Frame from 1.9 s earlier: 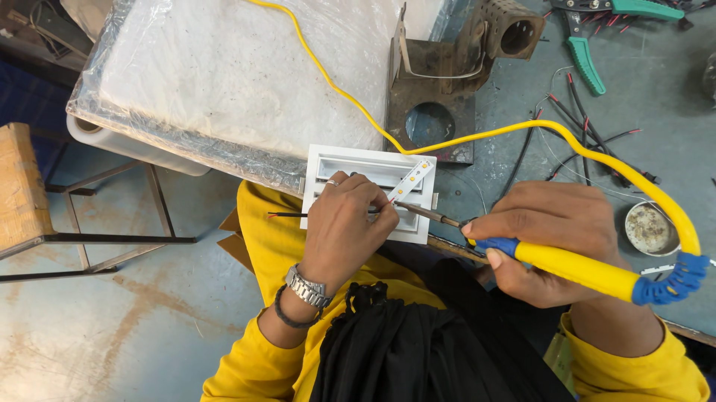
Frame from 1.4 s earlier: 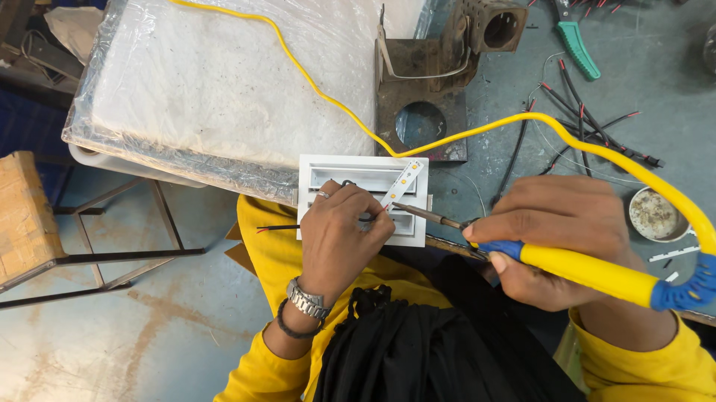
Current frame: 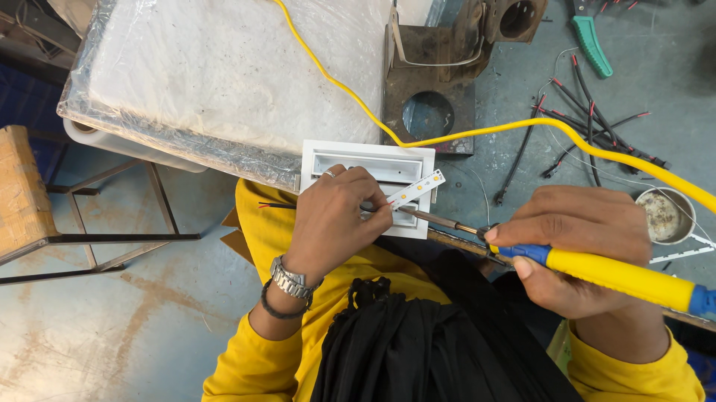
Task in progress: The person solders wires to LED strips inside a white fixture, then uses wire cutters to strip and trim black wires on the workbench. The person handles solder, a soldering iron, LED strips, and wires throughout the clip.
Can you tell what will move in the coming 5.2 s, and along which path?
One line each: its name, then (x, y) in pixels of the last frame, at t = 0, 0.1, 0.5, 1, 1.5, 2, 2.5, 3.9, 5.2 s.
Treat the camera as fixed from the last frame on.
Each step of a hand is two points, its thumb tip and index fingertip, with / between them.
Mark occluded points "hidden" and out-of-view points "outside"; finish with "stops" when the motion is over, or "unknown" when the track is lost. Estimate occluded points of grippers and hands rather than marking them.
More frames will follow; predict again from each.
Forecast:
yellow and blue soldering iron: (565, 261) (566, 261) (575, 266) (557, 270) (547, 275) (570, 280) (554, 279) (554, 277) (563, 269)
white LED strip: (412, 192) (411, 191) (409, 192) (408, 193) (407, 194) (409, 194) (416, 192) (418, 193) (427, 190)
left hand: (383, 207)/(374, 209) (382, 207)/(374, 210) (382, 209)/(371, 211) (380, 211)/(370, 213) (379, 210)/(370, 214) (382, 212)/(372, 214) (386, 210)/(379, 212) (388, 211)/(379, 213) (397, 208)/(390, 209)
right hand: (514, 254)/(502, 226) (515, 254)/(503, 226) (517, 261)/(504, 231) (499, 260)/(484, 233) (496, 264)/(475, 240) (512, 264)/(497, 238) (507, 268)/(487, 246) (505, 264)/(489, 242) (516, 263)/(503, 241)

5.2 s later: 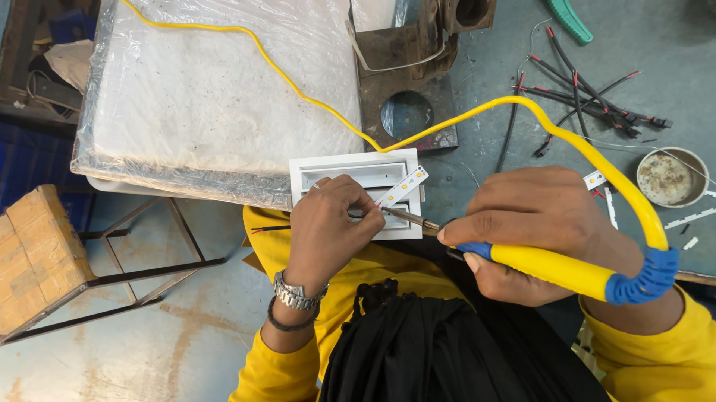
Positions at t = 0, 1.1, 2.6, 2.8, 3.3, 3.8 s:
yellow and blue soldering iron: (520, 258) (545, 191) (494, 215) (475, 232) (433, 228) (433, 190)
white LED strip: (401, 190) (383, 195) (373, 225) (379, 242) (381, 240) (379, 215)
black wire with red tip: (356, 212) (330, 221) (325, 241) (319, 219) (327, 211) (323, 186)
left hand: (373, 212)/(366, 214) (360, 217)/(353, 215) (353, 237)/(342, 232) (362, 250)/(352, 242) (366, 246)/(361, 244) (362, 221)/(360, 218)
right hand: (476, 256)/(458, 236) (515, 204)/(543, 146) (420, 226)/(480, 197) (410, 244)/(451, 212) (399, 247)/(409, 221) (399, 220)/(407, 185)

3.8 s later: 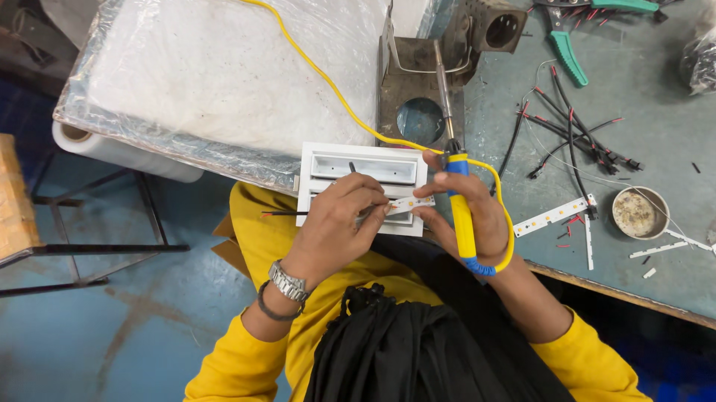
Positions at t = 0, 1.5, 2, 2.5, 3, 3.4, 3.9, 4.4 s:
yellow and blue soldering iron: (459, 188) (511, 201) (675, 195) (654, 171) (606, 161) (603, 162) (636, 225) (580, 246)
white LED strip: (403, 204) (413, 202) (415, 199) (414, 201) (414, 201) (414, 200) (416, 204) (420, 205)
black wire with red tip: (352, 169) (359, 158) stops
left hand: (384, 208)/(383, 205) (395, 200)/(388, 201) stops
right hand: (417, 213)/(439, 178) (473, 208)/(499, 181) outside/(675, 172) (627, 161)/(621, 156) (574, 149)/(573, 146) (576, 150)/(573, 148) (625, 218)/(608, 210) (543, 239)/(549, 225)

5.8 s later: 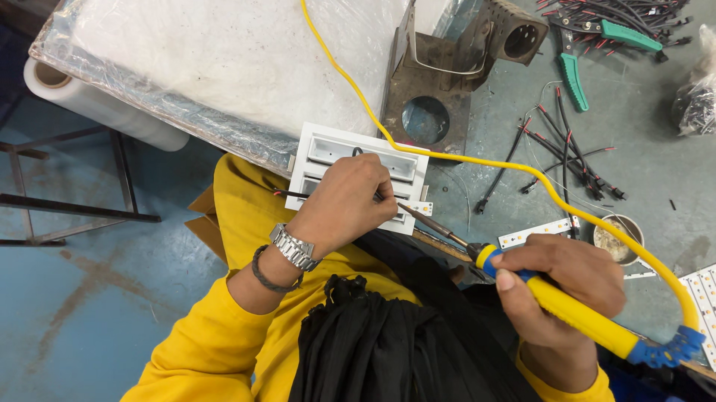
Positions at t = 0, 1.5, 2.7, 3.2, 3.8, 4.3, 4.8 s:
yellow and blue soldering iron: (543, 293) (541, 295) (626, 148) (535, 78) (528, 87) stops
white LED strip: (409, 208) (410, 209) (399, 201) (384, 209) (357, 206) (388, 111) (317, 95)
black wire with red tip: (357, 152) (357, 152) (349, 150) (339, 149) (362, 175) (340, 136) (314, 131)
black wire with red tip: (292, 194) (292, 194) (292, 194) (292, 194) (295, 187) (307, 216) (394, 213)
left hand: (388, 201)/(378, 203) (387, 202)/(379, 202) (377, 194)/(370, 196) (363, 199)/(369, 175) (282, 202)/(277, 179) (299, 215)/(310, 199) (399, 224)/(408, 213)
right hand: (502, 270)/(508, 258) (496, 272)/(504, 262) (628, 124)/(617, 128) (521, 87)/(548, 54) (381, 250)/(378, 221) (391, 119)/(394, 99) (319, 96)/(310, 51)

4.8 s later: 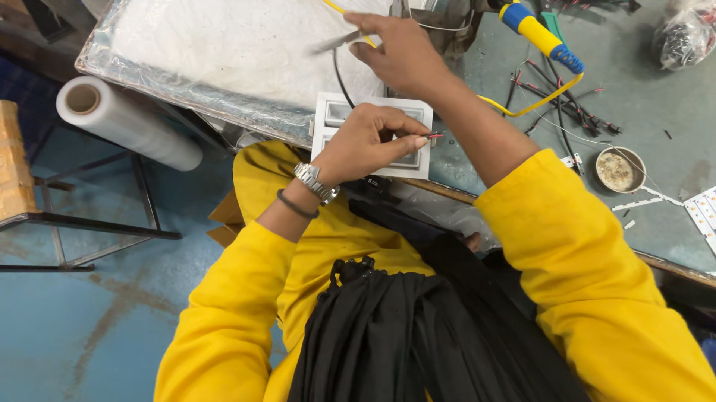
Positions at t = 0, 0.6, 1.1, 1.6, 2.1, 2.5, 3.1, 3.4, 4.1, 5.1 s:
white LED strip: (339, 41) (370, 23) stops
white light fixture: (373, 136) (375, 133) (388, 119) stops
round metal flux tin: (619, 170) (619, 170) (619, 170) (619, 170) (619, 170) (619, 170) (608, 157) (613, 167) (472, 149) (467, 160)
black wire with red tip: (338, 76) (369, 65) stops
black wire with red tip: (416, 136) (418, 137) (392, 145) (393, 163) (376, 162) (381, 162) (382, 162) (407, 152) (429, 163) (426, 159)
thin white scrap strip: (662, 195) (662, 195) (662, 195) (662, 195) (647, 176) (666, 140) (666, 150) stops
left hand: (422, 143)/(428, 136) (433, 138)/(436, 134) (403, 147)/(406, 136) (404, 161)/(414, 140) (384, 169)/(381, 146) (397, 163)/(386, 145) (395, 161)/(390, 152) (422, 148)/(421, 140) (436, 154)/(427, 156) (437, 149)/(427, 156)
right hand: (340, 42)/(332, 0) (509, 97)/(520, 37) (597, 165)/(672, 130) (586, 174)/(672, 128) (644, 172)/(655, 145) (680, 151)/(682, 117) (606, 182)/(644, 122) (596, 189)/(686, 132) (465, 175)/(514, 108) (463, 180)/(501, 130)

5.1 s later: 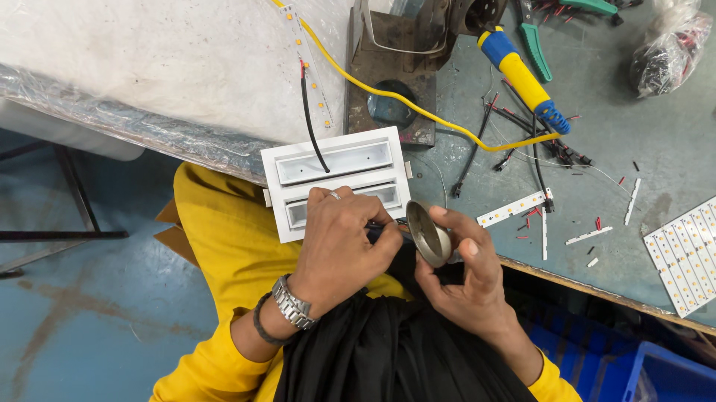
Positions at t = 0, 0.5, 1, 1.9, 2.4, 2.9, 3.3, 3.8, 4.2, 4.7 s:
round metal flux tin: (428, 234) (427, 238) (428, 241) (428, 238) (425, 241) (421, 242) (425, 238) (469, 234) (603, 188) (606, 188)
black wire with red tip: (383, 226) (384, 226) (383, 227) (384, 227) (384, 232) (382, 234) (380, 232) (371, 237) (345, 240) (329, 218)
left hand: (393, 230)/(381, 235) (396, 228)/(385, 232) (395, 229)/(385, 233) (394, 229)/(382, 237) (395, 234)/(382, 239) (396, 236)/(380, 241) (397, 236)/(384, 240) (387, 241)/(379, 239) (342, 247)/(341, 236) (326, 231)/(326, 217)
right hand: (423, 254)/(468, 241) (422, 259)/(469, 249) (424, 261)/(473, 252) (420, 264)/(485, 232) (418, 266)/(475, 231) (417, 266)/(473, 239) (420, 262)/(470, 227) (453, 259)/(540, 220) (573, 209)/(676, 176) (514, 232)/(507, 207)

